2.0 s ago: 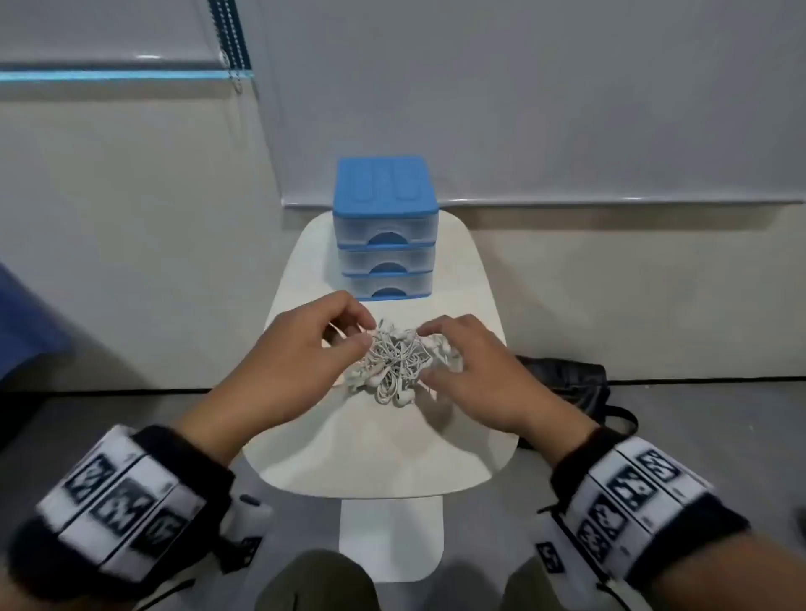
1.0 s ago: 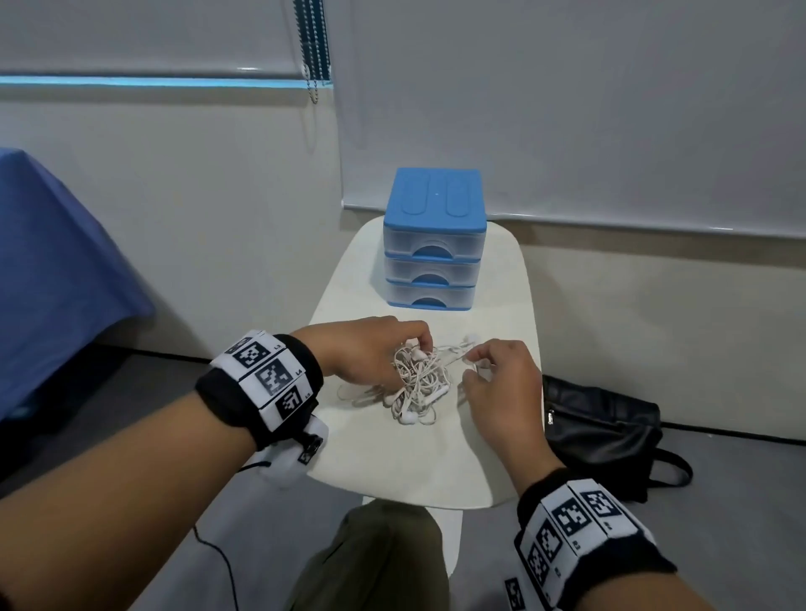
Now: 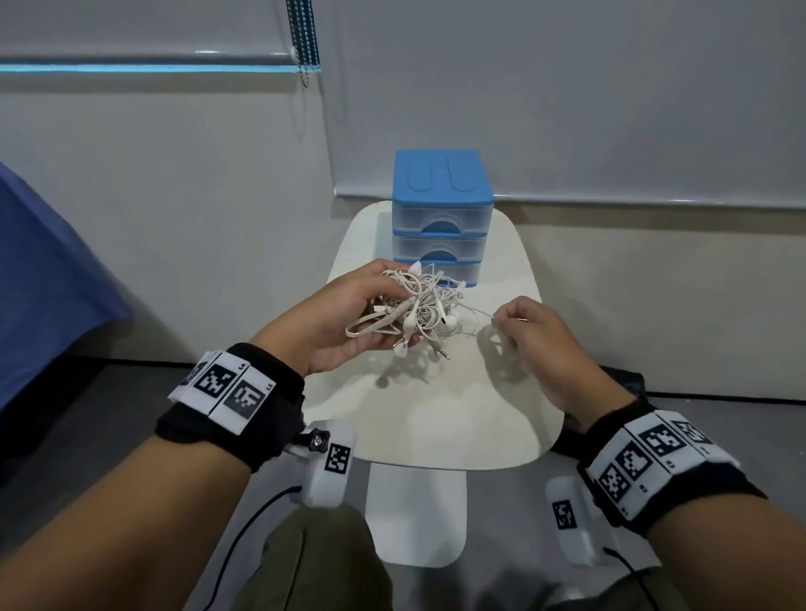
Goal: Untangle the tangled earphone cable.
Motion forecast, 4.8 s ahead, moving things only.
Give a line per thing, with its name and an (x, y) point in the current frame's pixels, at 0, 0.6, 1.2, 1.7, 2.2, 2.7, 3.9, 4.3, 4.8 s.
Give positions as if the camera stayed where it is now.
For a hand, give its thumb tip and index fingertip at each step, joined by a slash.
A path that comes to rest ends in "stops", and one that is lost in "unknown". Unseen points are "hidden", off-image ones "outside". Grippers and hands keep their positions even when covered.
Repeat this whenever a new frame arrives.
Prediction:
tangled white earphones: (421, 310) (439, 319) (448, 320) (451, 364) (452, 377) (449, 374) (443, 367) stops
left hand: (407, 300)/(421, 282) (419, 311)/(439, 291) (429, 335)/(462, 265) (436, 362)/(480, 304) (433, 353)/(448, 338) (448, 356)/(443, 359) (423, 345)/(438, 349) (445, 352)/(451, 349) (443, 354)/(449, 355)
right hand: (498, 320)/(495, 327) (462, 293)/(443, 279) (494, 286)/(499, 294) (477, 343)/(478, 348) (474, 352)/(482, 360) (478, 365)/(477, 364) (472, 361)/(462, 333) (467, 363)/(461, 334) (463, 361)/(458, 334)

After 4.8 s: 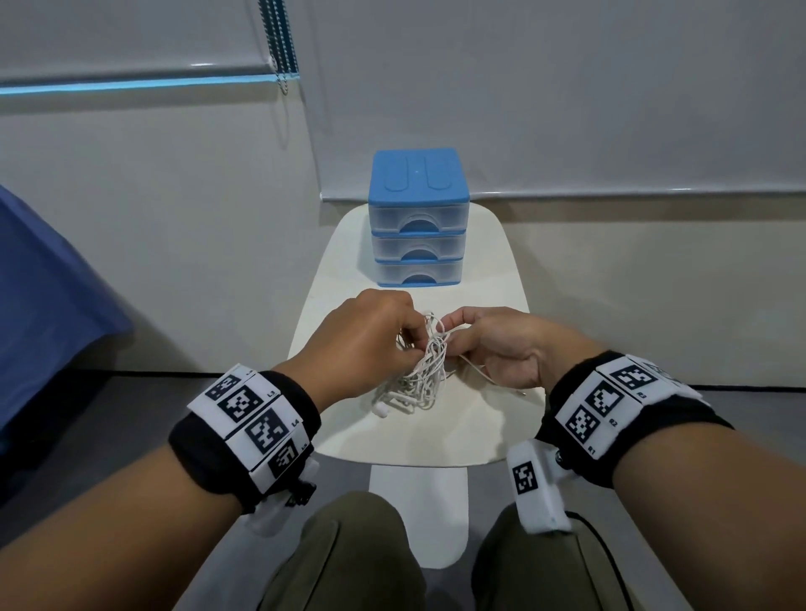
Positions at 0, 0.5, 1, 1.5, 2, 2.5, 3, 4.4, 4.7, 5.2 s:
left hand: (420, 351)/(426, 352) (422, 347)/(416, 354) (423, 348)/(422, 351) (422, 349)/(412, 350) (420, 332)/(416, 336) (427, 310)/(421, 316) (433, 355)/(421, 346) (424, 333)/(420, 318) (411, 334)/(421, 321) (404, 335)/(418, 325)
right hand: (443, 358)/(437, 331) (444, 357)/(434, 329) (443, 355)/(430, 321) (440, 353)/(427, 323) (426, 346)/(427, 333) (437, 363)/(437, 328) (442, 294)/(446, 303) (443, 350)/(458, 360) (440, 347)/(454, 352) (455, 339)/(439, 345)

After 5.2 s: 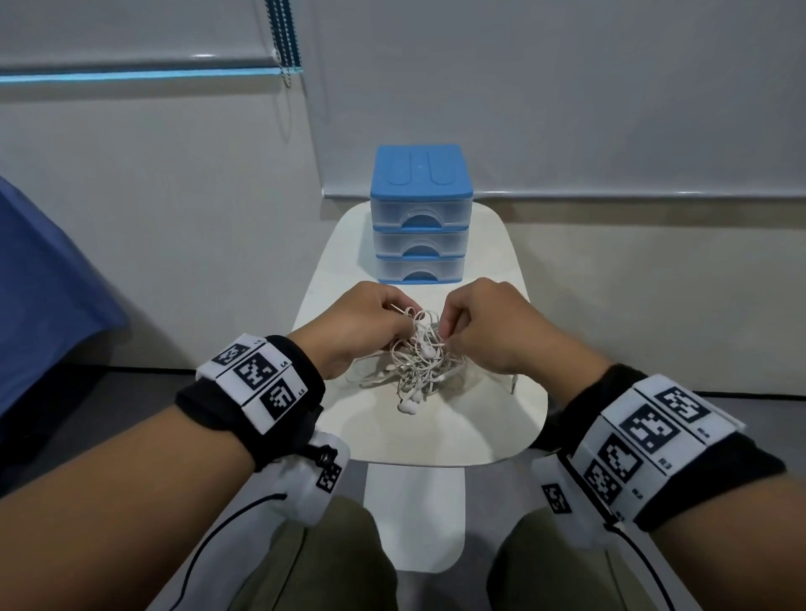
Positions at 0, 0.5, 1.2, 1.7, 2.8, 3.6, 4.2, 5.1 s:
tangled white earphones: (419, 357) (422, 357) (428, 350) (439, 349) (427, 347) (435, 342) (423, 336) (425, 369)
left hand: (405, 332)/(419, 323) (428, 316)/(426, 279) (443, 314)/(444, 315) (441, 341)/(429, 330) (411, 335)/(427, 324) (420, 325)/(433, 326) (421, 313)/(429, 319) (446, 355)/(428, 321)
right hand: (457, 338)/(441, 343) (435, 312)/(435, 307) (438, 297)/(443, 312) (494, 226)/(511, 236) (471, 308)/(461, 313) (450, 322)/(453, 321) (455, 334)/(452, 333) (444, 327)/(444, 334)

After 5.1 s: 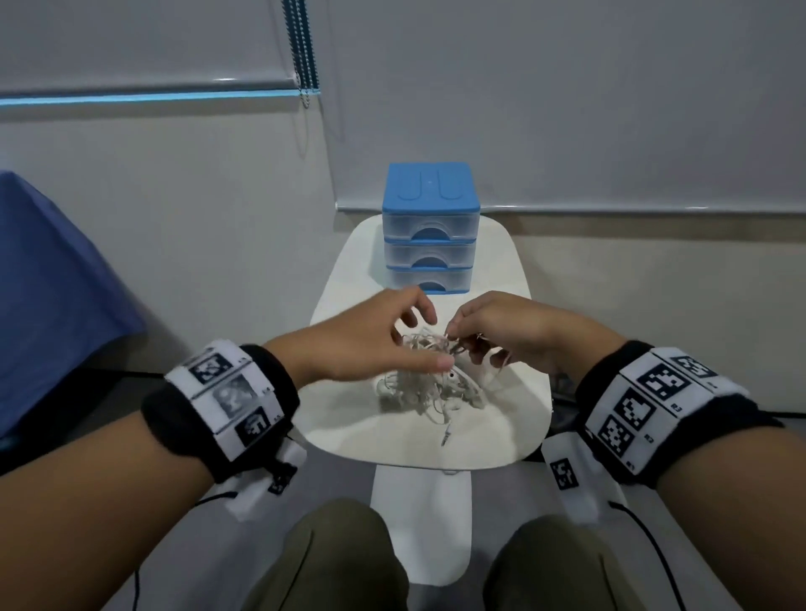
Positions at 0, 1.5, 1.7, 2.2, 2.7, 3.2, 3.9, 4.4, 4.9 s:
tangled white earphones: (432, 374) (417, 345) (415, 345) (408, 334) (411, 325) (441, 333) (438, 349) (408, 353) (409, 376)
left hand: (451, 360)/(435, 328) (409, 335)/(419, 328) (408, 333)/(423, 323) (396, 322)/(409, 315) (391, 321)/(408, 306) (436, 315)/(437, 305) (424, 309)/(416, 325) (429, 299)/(403, 313) (414, 329)/(399, 329)
right hand: (451, 335)/(451, 341) (456, 314)/(447, 310) (437, 324)/(434, 320) (437, 305)/(455, 326) (441, 327)/(450, 331) (447, 270)/(451, 269) (493, 200)/(482, 215) (430, 272)/(438, 292) (550, 172)/(567, 185)

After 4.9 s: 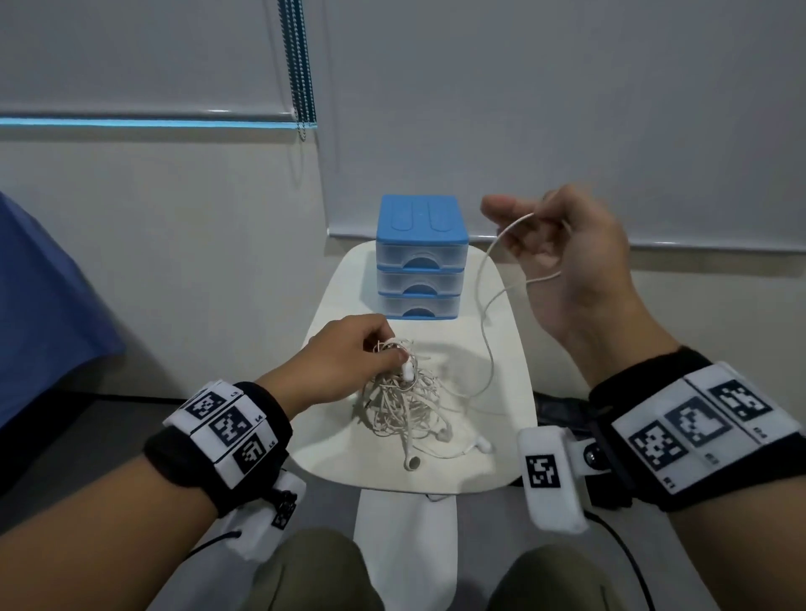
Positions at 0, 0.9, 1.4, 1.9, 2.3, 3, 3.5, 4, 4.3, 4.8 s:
tangled white earphones: (403, 401) (393, 411) (402, 415) (403, 417) (402, 414) (401, 386) (411, 392) stops
left hand: (407, 354)/(392, 354) (366, 358)/(414, 366) (401, 379)/(411, 381) (407, 371)/(420, 381) (415, 375)/(421, 376) (415, 334)/(413, 336) (427, 340)/(422, 344) (423, 327)/(422, 334) (440, 334)/(429, 332) (428, 365)/(424, 359)
right hand: (535, 213)/(550, 226) (425, 388)/(432, 393) (433, 389)/(435, 394) (430, 398)/(426, 396) (427, 386)/(428, 388) (444, 403)/(434, 397) (423, 355)/(434, 357) (430, 354)/(448, 366) (433, 335)/(444, 340) (422, 321)/(431, 327)

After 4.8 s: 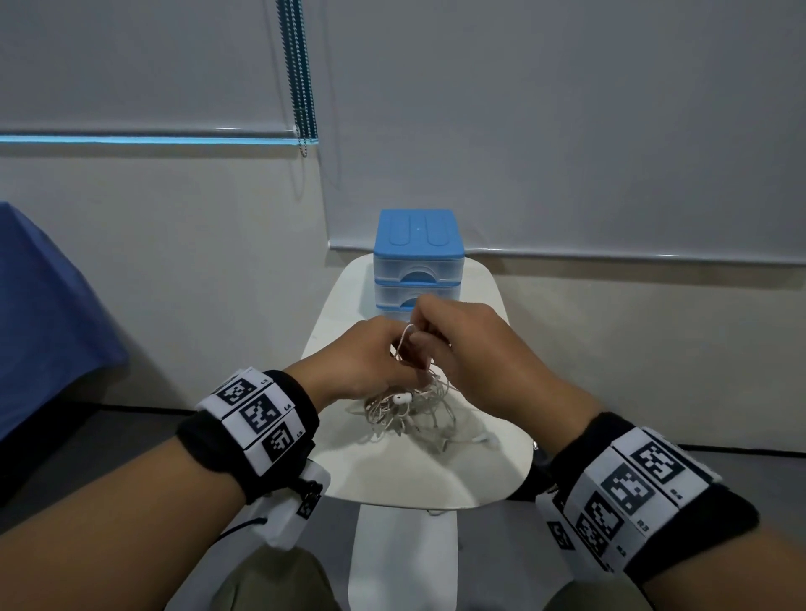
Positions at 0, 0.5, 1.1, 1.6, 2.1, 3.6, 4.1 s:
tangled white earphones: (407, 403) (408, 402) (409, 406) (407, 408) (409, 405) (390, 416) (388, 424)
left hand: (423, 379)/(419, 373) (418, 366)/(429, 360) (419, 368)/(429, 340) (415, 353)/(419, 345) (417, 350)/(419, 328) (434, 354)/(428, 367) (400, 354)/(398, 371)
right hand: (416, 336)/(425, 341) (453, 392)/(451, 391) (460, 348)/(459, 356) (446, 371)/(443, 372) (428, 335)/(428, 349) (466, 277)/(455, 263) (508, 294)/(490, 271)

